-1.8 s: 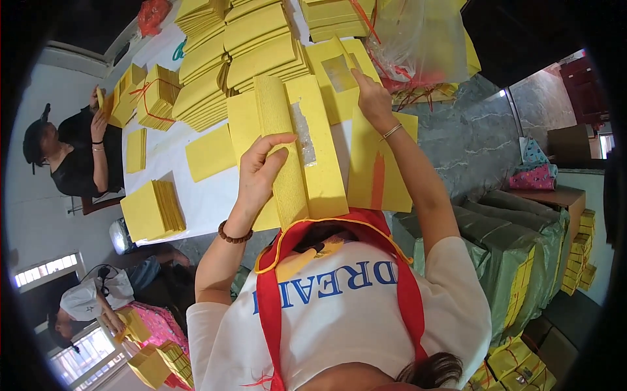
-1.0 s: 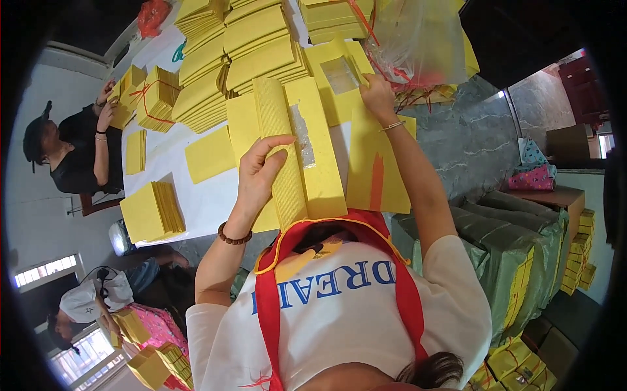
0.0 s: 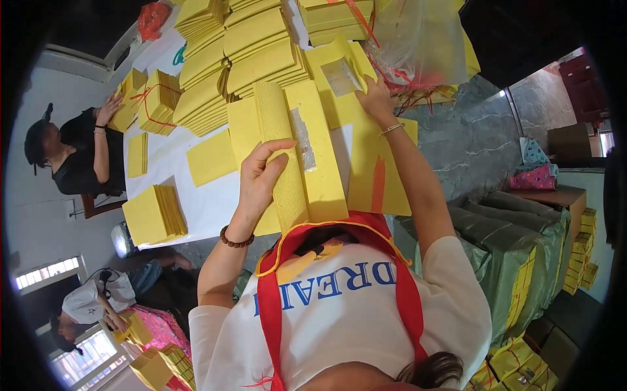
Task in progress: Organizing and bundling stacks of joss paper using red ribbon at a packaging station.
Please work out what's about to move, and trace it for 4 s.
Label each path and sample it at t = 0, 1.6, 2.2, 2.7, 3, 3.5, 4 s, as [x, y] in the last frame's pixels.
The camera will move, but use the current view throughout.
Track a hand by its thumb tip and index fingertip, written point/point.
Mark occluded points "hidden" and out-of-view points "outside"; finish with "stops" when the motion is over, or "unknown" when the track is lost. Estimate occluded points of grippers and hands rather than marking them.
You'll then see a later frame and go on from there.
right hand: [357, 93]/[365, 78] [352, 97]/[357, 80] [357, 95]/[356, 79] [354, 94]/[354, 80] [353, 95]/[352, 81] [353, 91]/[355, 79] [356, 88]/[355, 86]

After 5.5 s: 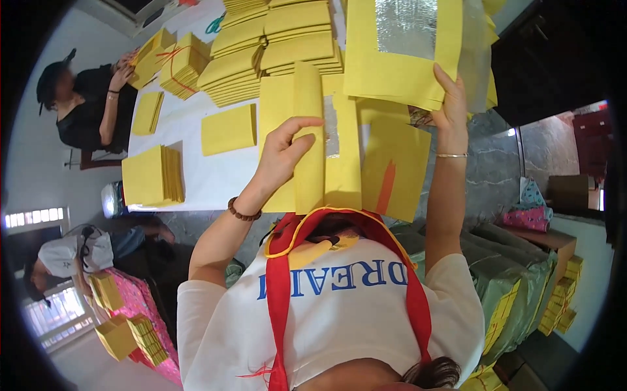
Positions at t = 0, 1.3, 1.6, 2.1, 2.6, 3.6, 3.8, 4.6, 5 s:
yellow joss paper sheets with silver foil square: [405, 34] [319, 78] [311, 90] [284, 115] [295, 128] [308, 136] [309, 136] [308, 134] [339, 155]
yellow joss paper sheets with silver foil square: [309, 140] [292, 205] stops
left hand: [310, 141]/[321, 126] [279, 111]/[296, 95] [238, 83]/[260, 70] [249, 124]/[258, 112] [259, 133]/[267, 120] [272, 128]/[260, 113] [272, 136]/[260, 123] [273, 135]/[262, 119] [258, 132]/[260, 120]
right hand: [438, 66]/[437, 55] [378, 103]/[355, 101] [371, 110]/[355, 108] [400, 107]/[363, 94] [365, 121]/[361, 101] [351, 136]/[343, 110] [352, 136]/[348, 108] [355, 125]/[346, 112] [381, 121]/[360, 111]

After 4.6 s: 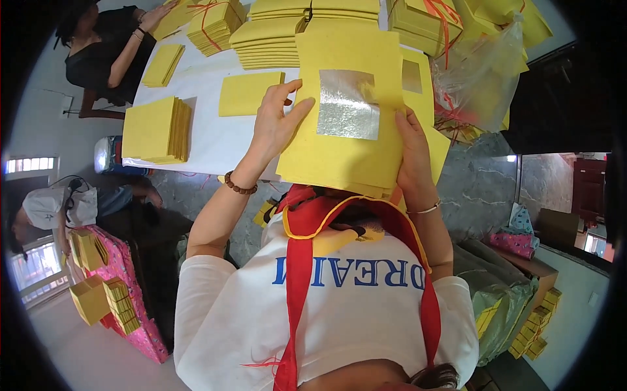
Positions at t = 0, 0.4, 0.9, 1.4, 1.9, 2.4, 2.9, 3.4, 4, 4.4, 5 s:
yellow joss paper sheets with silver foil square: [347, 111] [372, 139] [370, 128] [430, 64] [378, 102] [356, 108] [355, 79] [340, 79] [350, 76] [346, 79] [349, 74]
yellow joss paper sheets with silver foil square: [337, 174] [337, 174] [337, 174] [359, 123] [224, 34] hidden hidden hidden hidden hidden hidden
left hand: [310, 104]/[299, 86] [298, 97]/[301, 86] [336, 198]/[349, 152] [313, 136]/[325, 106] [211, 60]/[225, 54] [329, 160]/[353, 132] [308, 20]/outside [277, 82]/[277, 61] [293, 82]/[292, 56] [293, 81]/[297, 65] [298, 76]/[305, 68]
right hand: [397, 113]/[389, 99] [420, 116]/[403, 102] [420, 122]/[405, 107] [430, 108]/[414, 90] [429, 119]/[415, 103] [408, 115]/[387, 103] [421, 103]/[397, 59] [436, 117]/[442, 57] [420, 96]/[420, 72] [440, 75]/[438, 48] [444, 64]/[442, 55]

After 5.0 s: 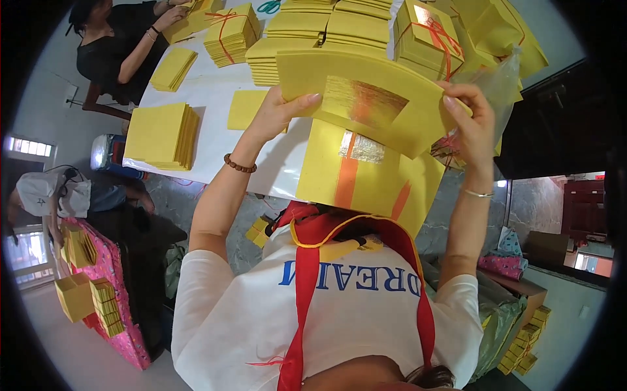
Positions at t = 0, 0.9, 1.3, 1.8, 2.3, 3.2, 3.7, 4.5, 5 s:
yellow joss paper sheets with silver foil square: [362, 102] [380, 92] [364, 152] [355, 155] [358, 135] [357, 130] [356, 130] [358, 127] [362, 124]
left hand: [315, 99]/[319, 92] [331, 118]/[346, 110] [326, 170]/[341, 161] [320, 186]/[328, 171] [323, 143]/[316, 141] [321, 128]/[317, 134] [316, 115]/[307, 100] [361, 167]/[378, 132] [355, 137]/[360, 109]
right hand: [447, 99]/[445, 90] [417, 79]/[402, 73] [404, 145]/[390, 140] [387, 199]/[385, 183] [391, 163]/[395, 145] [387, 154]/[388, 142] [386, 154]/[388, 141] [363, 162]/[373, 133] [351, 166]/[357, 135]

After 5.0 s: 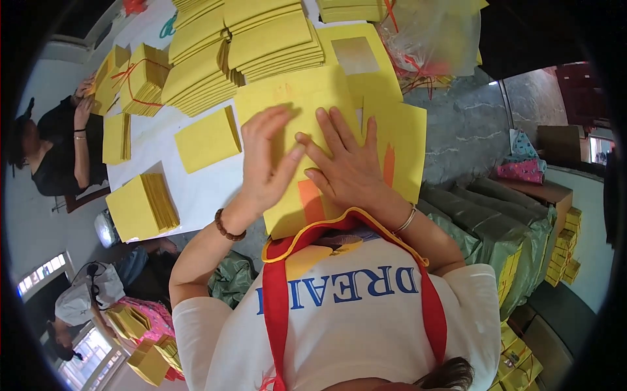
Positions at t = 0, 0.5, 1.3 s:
yellow joss paper sheets with silver foil square: [302, 125] [297, 129] [203, 141]
left hand: [297, 149]/[288, 115] [311, 173]/[318, 135] [207, 156]/[206, 134]
right hand: [312, 171]/[304, 135] [352, 146]/[339, 106] [391, 127]/[383, 113]

